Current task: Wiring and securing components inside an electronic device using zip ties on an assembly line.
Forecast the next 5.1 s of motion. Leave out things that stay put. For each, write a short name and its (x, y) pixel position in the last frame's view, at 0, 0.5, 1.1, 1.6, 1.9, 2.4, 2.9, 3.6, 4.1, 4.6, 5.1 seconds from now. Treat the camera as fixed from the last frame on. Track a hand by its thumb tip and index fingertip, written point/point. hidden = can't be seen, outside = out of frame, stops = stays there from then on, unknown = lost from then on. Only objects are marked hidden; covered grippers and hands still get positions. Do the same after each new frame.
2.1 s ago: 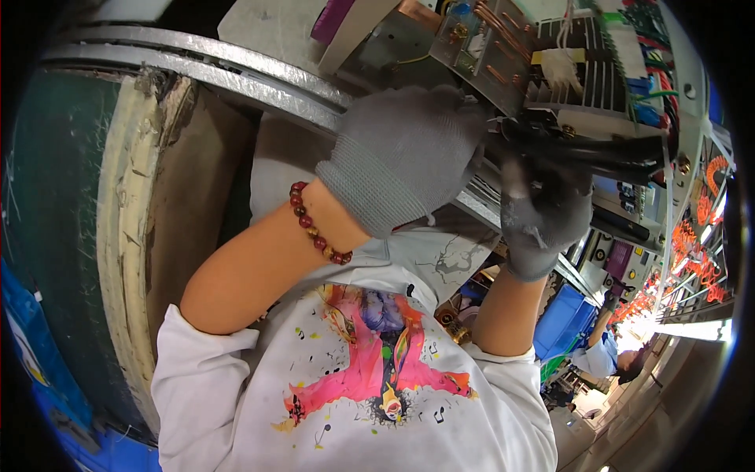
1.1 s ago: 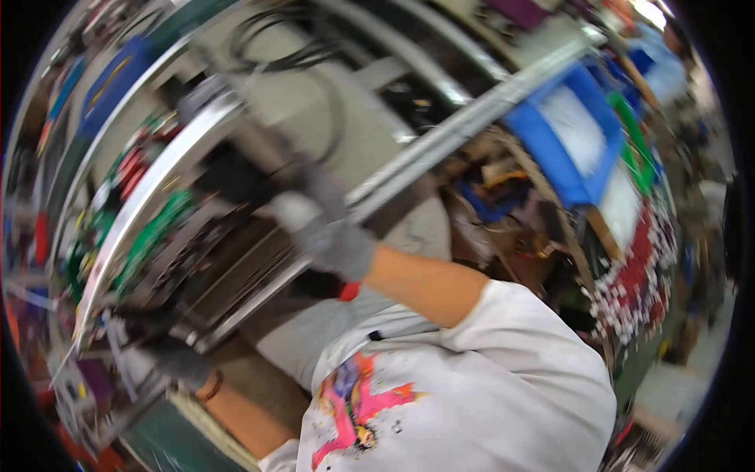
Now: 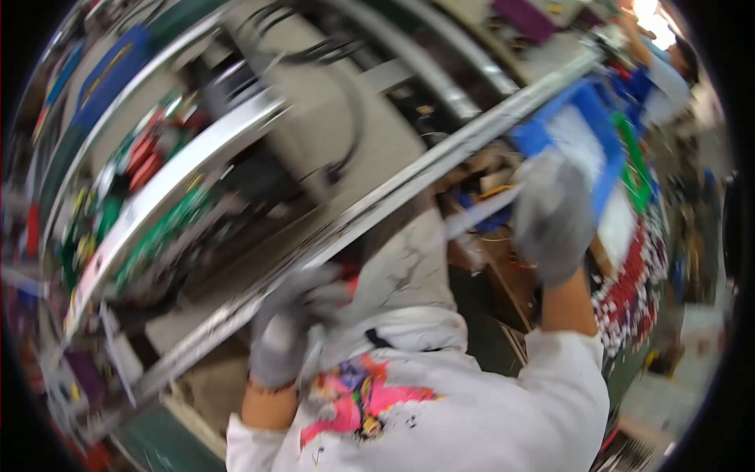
white zip tie: (481, 212) (331, 304) (319, 218) (325, 220) hidden hidden hidden (267, 232) (272, 233) (267, 237) (265, 237)
left hand: (283, 324)/(327, 286) (316, 317)/(326, 305) (289, 242)/(273, 225) (280, 243)/(274, 226) (293, 238)/(277, 218) (321, 247)/(328, 247) (323, 231)/(319, 225) (267, 243)/(263, 237) (268, 250)/(269, 237) (261, 240)/(247, 235) (260, 241)/(248, 236)
right hand: (530, 187)/(529, 176) (346, 307)/(334, 294) (336, 226)/(346, 231) (337, 234)/(348, 234) (286, 210)/(289, 213) (329, 199)/(317, 208) (318, 209)/(310, 203) (293, 236)/(285, 226) (291, 238)/(289, 231) stops

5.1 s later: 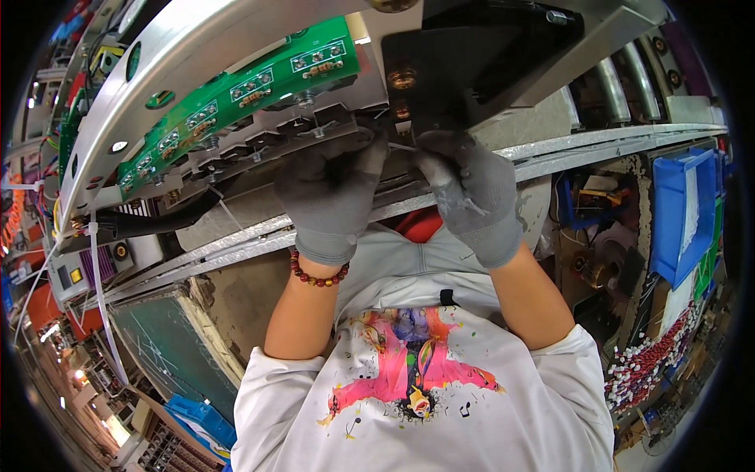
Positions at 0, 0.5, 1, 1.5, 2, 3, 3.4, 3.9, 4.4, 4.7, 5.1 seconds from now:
open welding machine chassis with circuit boards: (277, 100) (277, 100) (277, 100) (277, 100) (303, 63) (280, 90) (273, 99) (260, 110) (244, 101) (278, 77) (284, 67)
white zip tie: (401, 146) (404, 142) (406, 137) (405, 189) (379, 158) (369, 160) (391, 142) (385, 158) (410, 149) stops
coiled black power cord: (528, 106) (528, 106) (528, 106) (528, 106) hidden hidden hidden hidden (507, 95) (541, 78) (570, 73)
left hand: (375, 146)/(363, 135) (359, 135)/(366, 138) (387, 164)/(392, 162) (389, 139)/(389, 142) (375, 192)/(345, 154) (365, 180)/(348, 173) (399, 151)/(388, 155) (431, 197)/(425, 195) (377, 196)/(344, 191) (383, 175)/(369, 169) (376, 169)/(365, 159)
right hand: (423, 155)/(420, 149) (373, 164)/(370, 138) (408, 182)/(412, 163) (438, 207)/(436, 182) (518, 110)/(500, 90) (508, 118)/(489, 101) (502, 122)/(474, 89) (491, 123)/(456, 81) (560, 84)/(555, 57) (584, 53)/(577, 61) (642, 67)/(622, 56)

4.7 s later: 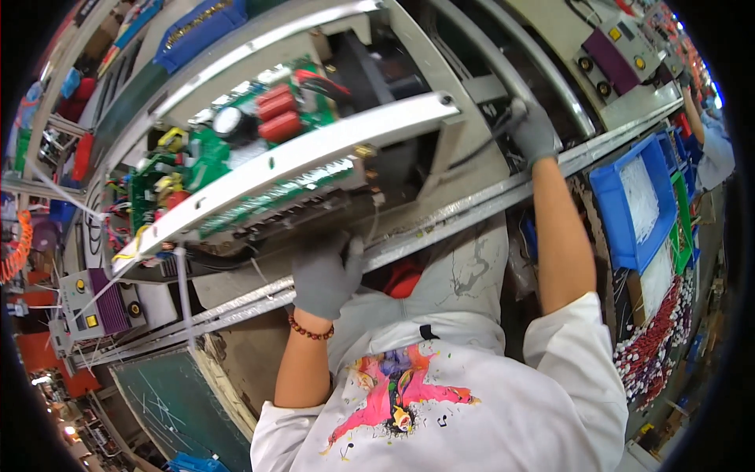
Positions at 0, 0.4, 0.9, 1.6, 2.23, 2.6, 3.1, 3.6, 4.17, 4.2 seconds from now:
open welding machine chassis with circuit boards: (277, 171) (281, 164) (258, 171) (247, 199) (252, 177) (393, 140) stops
coiled black power cord: (490, 136) (506, 126) (338, 38) stops
left hand: (360, 242)/(349, 239) (354, 238)/(346, 231) (351, 251)/(337, 245) (362, 227)/(355, 227) (149, 258)/(148, 258) (194, 257)/(180, 251) (393, 271)/(380, 247) (428, 264)/(421, 241) (380, 257)/(384, 236) (377, 259)/(380, 239)
right hand: (514, 104)/(512, 113) (547, 102)/(533, 100) (411, 60)/(390, 38) (372, 216)/(378, 198) (361, 208)/(373, 179) (418, 180)/(437, 130) (668, 329)/(664, 337) (688, 383)/(685, 389) (693, 369)/(692, 372) (697, 364)/(697, 368)

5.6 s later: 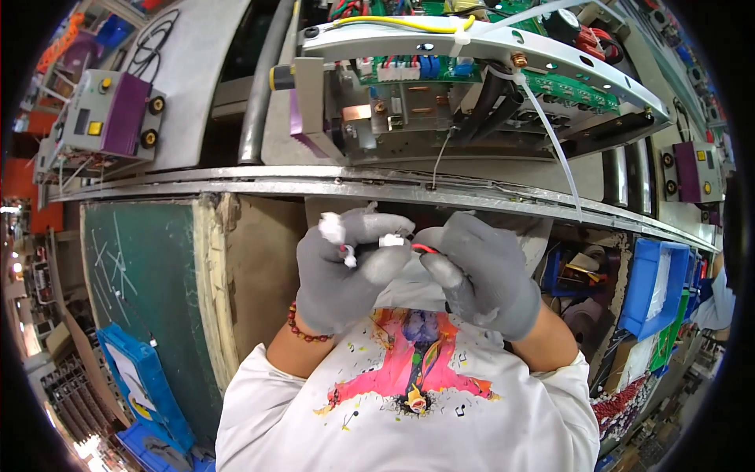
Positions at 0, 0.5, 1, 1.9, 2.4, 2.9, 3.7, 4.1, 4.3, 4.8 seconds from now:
red-and-black twisted wire with white connectors: (422, 248) (462, 237) hidden hidden hidden hidden (444, 176) (419, 214) stops
red-and-blue twisted wire with white connectors: (342, 248) (383, 214) (405, 170) (416, 152) (410, 150) (410, 152) (403, 255) (453, 273) (429, 266) (428, 298)
left hand: (397, 259)/(402, 230) (433, 221)/(437, 206) (413, 175)/(415, 151) (414, 172)/(421, 153) (412, 170)/(416, 147) (411, 170)/(422, 146) (407, 272)/(418, 244) (386, 266)/(377, 231) (392, 286)/(382, 243) (359, 226)/(384, 240)
right hand: (430, 259)/(423, 237) (440, 239)/(445, 213) (469, 152)/(467, 139) (462, 145)/(463, 138) (462, 157)/(469, 134) (456, 156)/(458, 149) (453, 234)/(445, 200) (437, 274)/(427, 234) (421, 277)/(410, 256) (390, 256)/(362, 218)

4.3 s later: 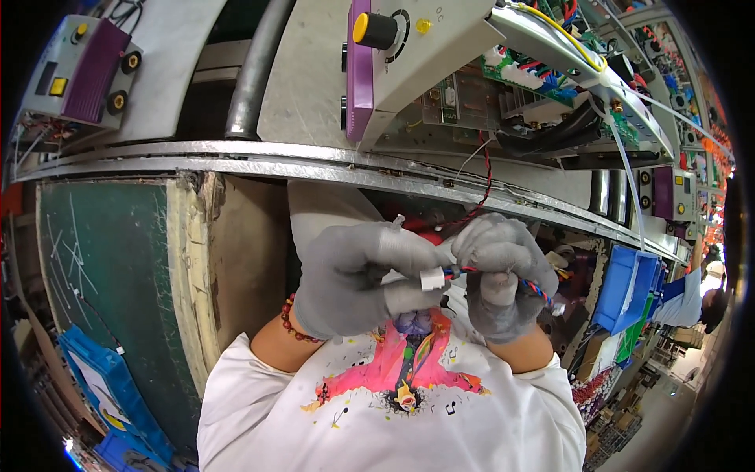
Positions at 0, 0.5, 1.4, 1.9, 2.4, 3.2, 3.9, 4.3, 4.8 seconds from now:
open welding machine chassis with circuit boards: (495, 71) (495, 71) (517, 66) (515, 60) (519, 57) (522, 84) stops
red-and-black twisted wire with white connectors: (486, 189) (486, 189) (486, 189) (486, 189) (486, 189) hidden hidden (491, 179) (476, 242)
red-and-blue twisted wire with white connectors: (495, 277) (497, 310) (483, 200) (482, 200) (488, 201) (419, 199) (456, 90) (426, 116) (438, 97)
left hand: (441, 295)/(440, 250) (407, 227)/(427, 244) (395, 139)/(378, 73) (397, 144)/(375, 71) (394, 136)/(377, 70) (402, 225)/(366, 136) (440, 208)/(425, 128) (463, 167)/(439, 103) (447, 60)/(434, 45)
right hand: (482, 287)/(464, 263) (436, 261)/(431, 223) (495, 109)/(494, 98) (498, 108)/(496, 98) (497, 111)/(496, 99) (446, 173)/(436, 140) (463, 140)/(477, 96) (496, 201)/(513, 183) (491, 228)/(485, 196)

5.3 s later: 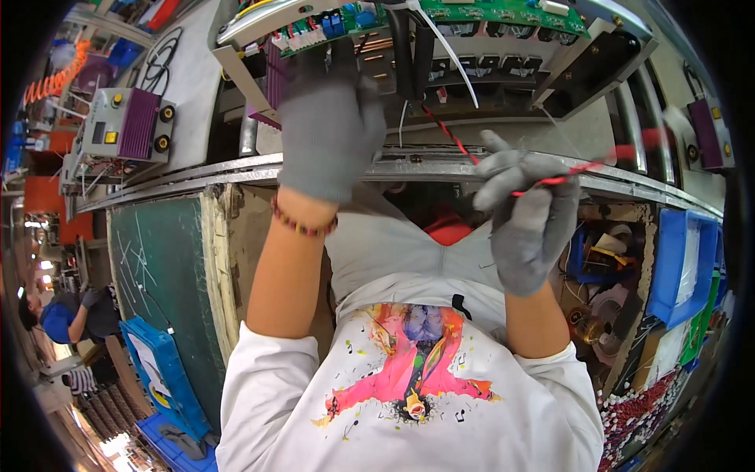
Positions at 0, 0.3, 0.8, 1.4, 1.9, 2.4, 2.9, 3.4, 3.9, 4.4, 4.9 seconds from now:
open welding machine chassis with circuit boards: (431, 47) (431, 47) (445, 55) (439, 44) (435, 46) (396, 26) (403, 14) (392, 29) (337, 60) (338, 41) (333, 13)
red-and-black twisted wire with white connectors: (519, 189) (433, 182) hidden hidden (408, 168) (408, 168) hidden hidden hidden hidden hidden
left hand: (362, 85)/(362, 62) (248, 142)/(245, 114) (294, 35)/(295, 28) (327, 34)/(330, 28) (332, 56)/(337, 46) (290, 116)/(314, 108) (458, 159)/(464, 135) (212, 5)/outside (150, 123)/(162, 101) outside outside
right hand: (496, 197)/(494, 183) (437, 201)/(448, 204) (371, 131)/(375, 137) (372, 114)/(373, 108) (534, 52)/(604, 42) (529, 101)/(517, 55) (574, 46)/(549, 34) (543, 63)/(518, 45) (473, 18)/(469, 5) (413, 84)/(407, 50) (368, 73)/(381, 58)

